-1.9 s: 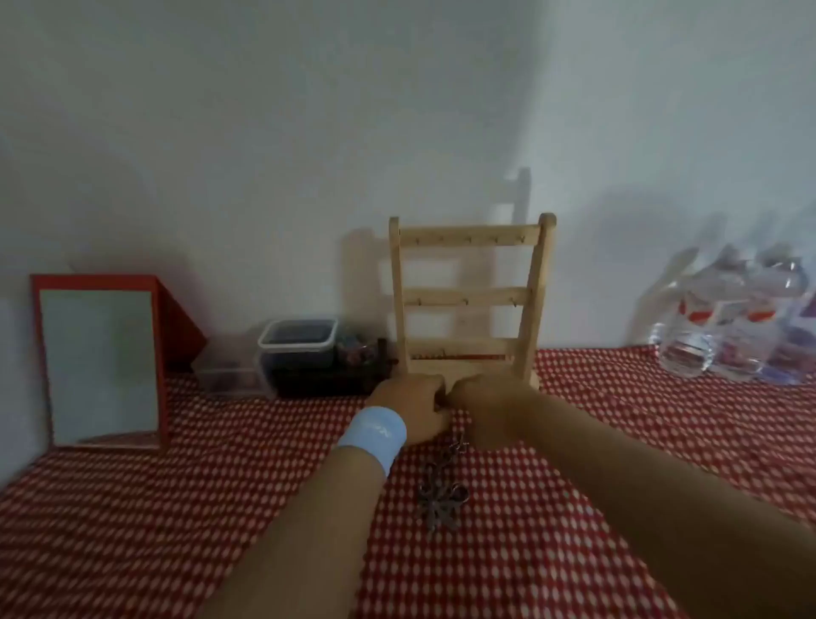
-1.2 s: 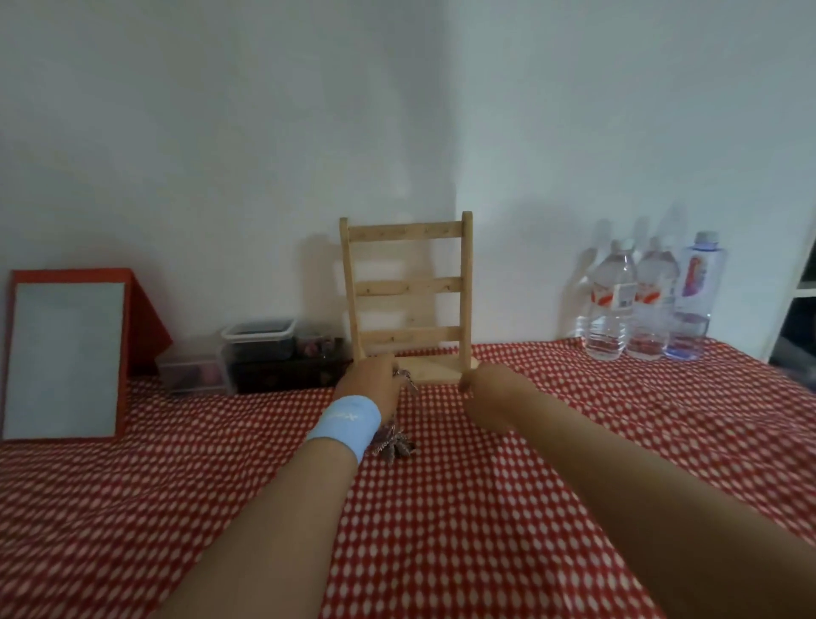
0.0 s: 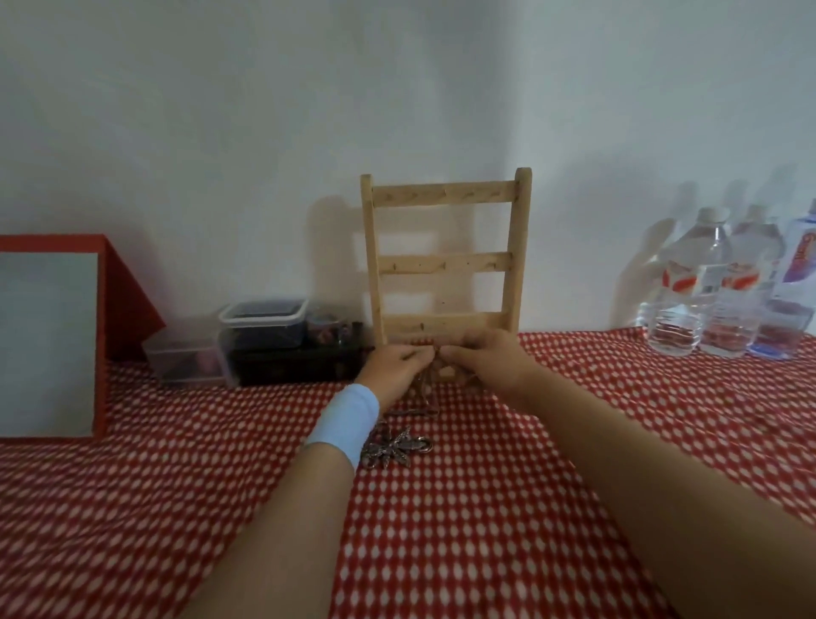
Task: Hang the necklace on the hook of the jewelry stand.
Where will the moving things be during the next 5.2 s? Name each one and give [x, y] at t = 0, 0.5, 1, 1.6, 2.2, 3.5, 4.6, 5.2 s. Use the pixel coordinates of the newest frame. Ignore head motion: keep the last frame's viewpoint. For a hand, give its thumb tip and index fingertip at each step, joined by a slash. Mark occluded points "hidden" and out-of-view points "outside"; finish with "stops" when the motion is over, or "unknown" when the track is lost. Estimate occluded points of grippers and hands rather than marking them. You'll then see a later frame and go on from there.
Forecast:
thin rose-gold chain necklace: [428, 382] [437, 367] [453, 377] [451, 374] [446, 366] [442, 366] [420, 367] [437, 337]
left hand: [433, 349]/[438, 356] [427, 350]/[436, 365] [451, 359]/[452, 360] [445, 345]/[455, 354] [436, 345]/[449, 351] [425, 339]/[440, 349] [424, 336]/[420, 326] [435, 316]/[447, 317]
right hand: [445, 351]/[436, 353] [450, 355]/[468, 380] [459, 351]/[448, 369] [461, 352]/[437, 364] [461, 347]/[443, 360] [465, 347]/[461, 349] [425, 354]/[418, 330] [444, 311]/[451, 313]

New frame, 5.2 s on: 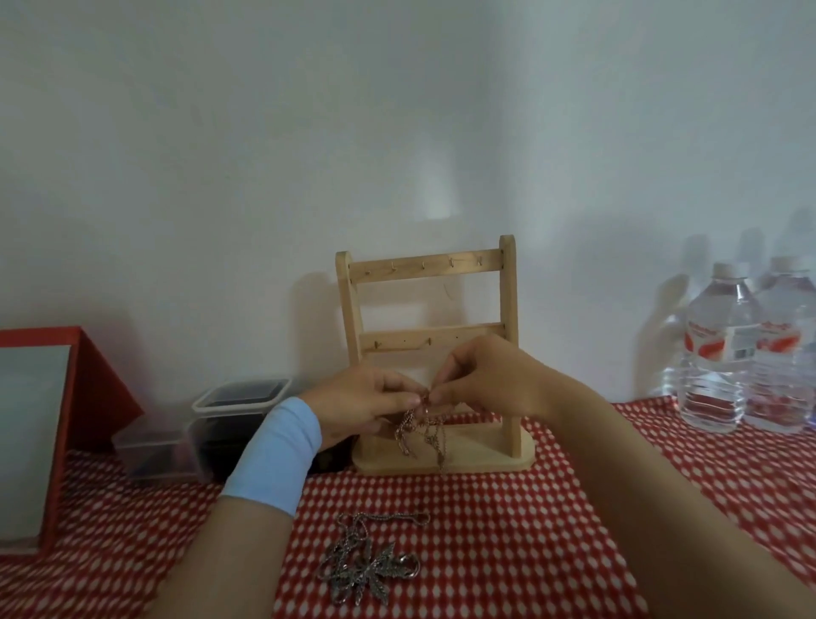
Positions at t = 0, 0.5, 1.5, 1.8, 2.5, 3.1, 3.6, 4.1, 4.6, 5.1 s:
thin rose-gold chain necklace: [422, 426] [410, 390] [409, 396] [414, 382] [424, 399] [410, 380] [439, 387] [418, 387] [427, 368] [416, 358]
left hand: [420, 401]/[434, 401] [400, 354]/[408, 369] [408, 344]/[412, 347] [428, 371]/[424, 364] [434, 387]/[436, 374] [417, 349]/[427, 359] [429, 377]/[427, 349] [411, 366]/[418, 379] [403, 347]/[406, 368] [380, 326]/[393, 342]
right hand: [428, 396]/[437, 397] [434, 414]/[414, 393] [410, 378]/[408, 379] [419, 355]/[409, 357] [430, 348]/[427, 356] [415, 376]/[420, 369] [417, 358]/[411, 373] [420, 368]/[417, 381] [430, 344]/[420, 360] [435, 330]/[424, 353]

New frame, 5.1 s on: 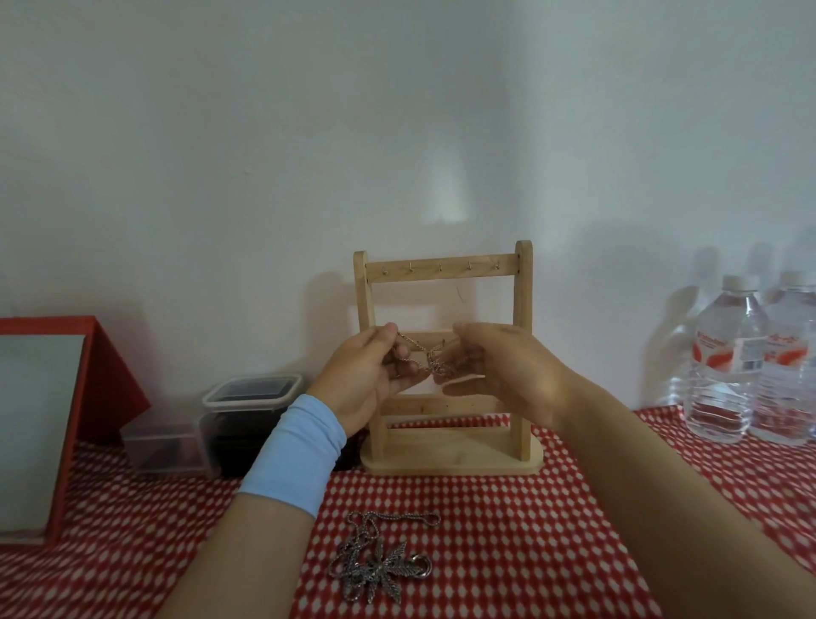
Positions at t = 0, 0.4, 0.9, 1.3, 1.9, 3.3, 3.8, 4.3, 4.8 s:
thin rose-gold chain necklace: [432, 359] [440, 362] [437, 368] [441, 365] [426, 386] [437, 375] [461, 405] [478, 408] [444, 397]
left hand: [397, 326]/[409, 341] [407, 323]/[411, 339] [440, 356]/[433, 359] [419, 340]/[433, 351] [415, 325]/[428, 338] [361, 368]/[388, 364] [412, 438]/[426, 414] [413, 348]/[413, 369] [383, 325]/[374, 352]
right hand: [452, 331]/[439, 354] [434, 367]/[453, 339] [440, 358]/[436, 331] [443, 352]/[442, 324] [422, 371]/[424, 383] [470, 364]/[471, 353] [447, 328]/[421, 310] [450, 380]/[434, 361] [450, 379]/[435, 394]

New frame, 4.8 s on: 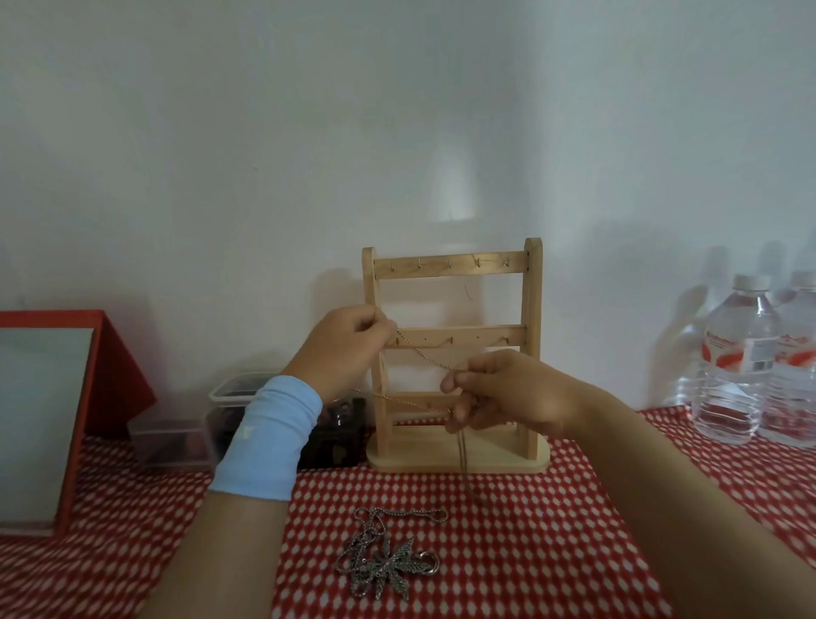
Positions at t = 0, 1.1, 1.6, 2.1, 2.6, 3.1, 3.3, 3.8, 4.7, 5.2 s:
thin rose-gold chain necklace: [453, 394] [432, 389] [416, 378] [430, 383] [439, 387] [440, 390] [431, 387] [437, 390] [451, 373] [426, 355]
left hand: [392, 322]/[383, 348] [429, 387]/[433, 396] [422, 344]/[432, 369] [435, 346]/[440, 350] [433, 353]/[442, 364] [439, 356]/[445, 346] [431, 363]/[430, 363] [439, 336]/[442, 376] [430, 333]/[438, 347] [399, 350]/[398, 357]
right hand: [458, 377]/[443, 392] [435, 364]/[450, 400] [428, 356]/[433, 377] [435, 337]/[428, 356] [440, 367]/[431, 378] [438, 352]/[433, 329] [436, 354]/[431, 332] [438, 360]/[439, 388] [470, 305]/[490, 336] [452, 347]/[444, 362]

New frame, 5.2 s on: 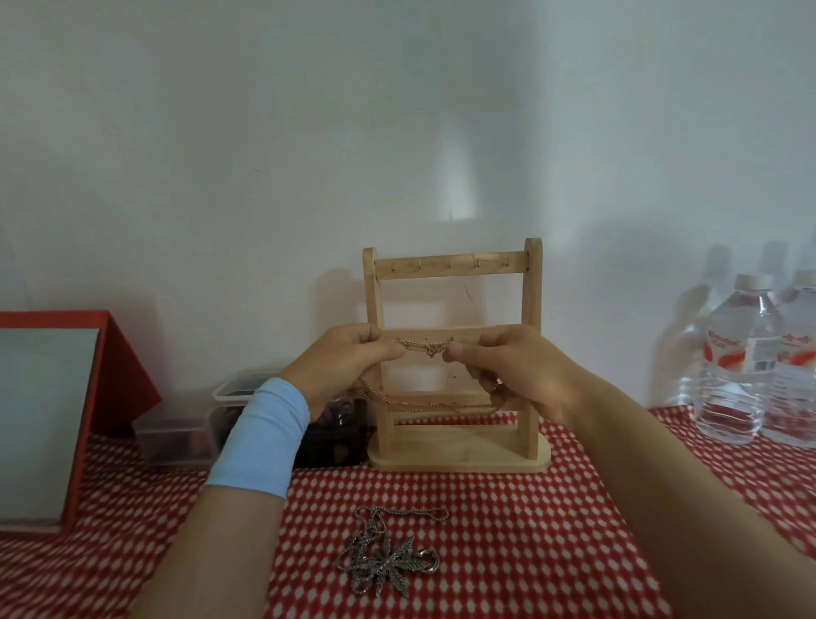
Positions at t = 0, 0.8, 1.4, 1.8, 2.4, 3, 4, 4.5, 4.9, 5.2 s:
thin rose-gold chain necklace: [426, 355] [415, 378] [413, 390] [417, 397] [423, 411] [432, 394] [425, 409] [431, 426] [455, 418] [446, 431]
left hand: [400, 349]/[398, 357] [413, 354]/[425, 369] [430, 339]/[433, 369] [407, 350]/[417, 361] [435, 364]/[428, 376] [426, 349]/[435, 374] [377, 346]/[334, 360] [389, 434]/[363, 441] [448, 437]/[458, 421] [473, 419]/[483, 411]
right hand: [451, 346]/[444, 362] [434, 354]/[431, 375] [425, 366]/[427, 365] [439, 360]/[439, 378] [431, 380]/[428, 379] [449, 359]/[458, 367] [440, 399]/[449, 412] [436, 387]/[438, 410] [449, 332]/[449, 358] [452, 324]/[450, 348]

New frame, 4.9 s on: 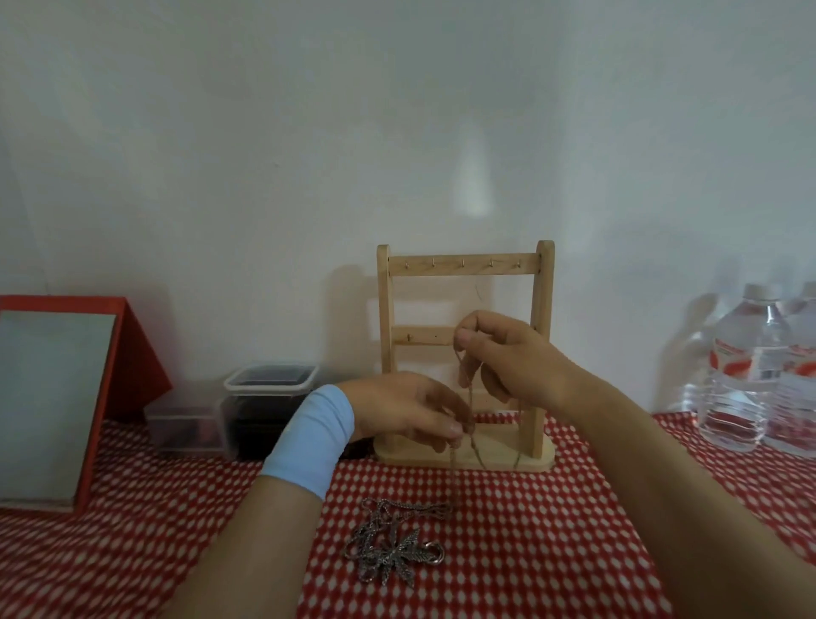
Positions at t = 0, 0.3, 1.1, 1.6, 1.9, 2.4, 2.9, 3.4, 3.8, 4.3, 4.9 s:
thin rose-gold chain necklace: [464, 415] [455, 426] [425, 378] [438, 379] [436, 436] [433, 394] [437, 375] [439, 375] [434, 367] [444, 369] [453, 408]
left hand: [457, 433]/[466, 418] [482, 416]/[492, 409] [421, 343]/[419, 356] [432, 388]/[435, 409] [417, 423]/[435, 422] [425, 396]/[433, 393] [428, 367]/[434, 372] [435, 362]/[438, 362] [432, 357]/[435, 366] [443, 357]/[449, 356] [445, 382]/[446, 365]
right hand: [461, 330]/[460, 355] [464, 322]/[462, 346] [471, 331]/[500, 373] [489, 348]/[507, 373] [513, 450]/[525, 465] [441, 390]/[437, 410] [442, 368]/[446, 371] [441, 352]/[436, 366] [439, 353]/[434, 350] [450, 357]/[441, 373] [448, 400]/[444, 398]

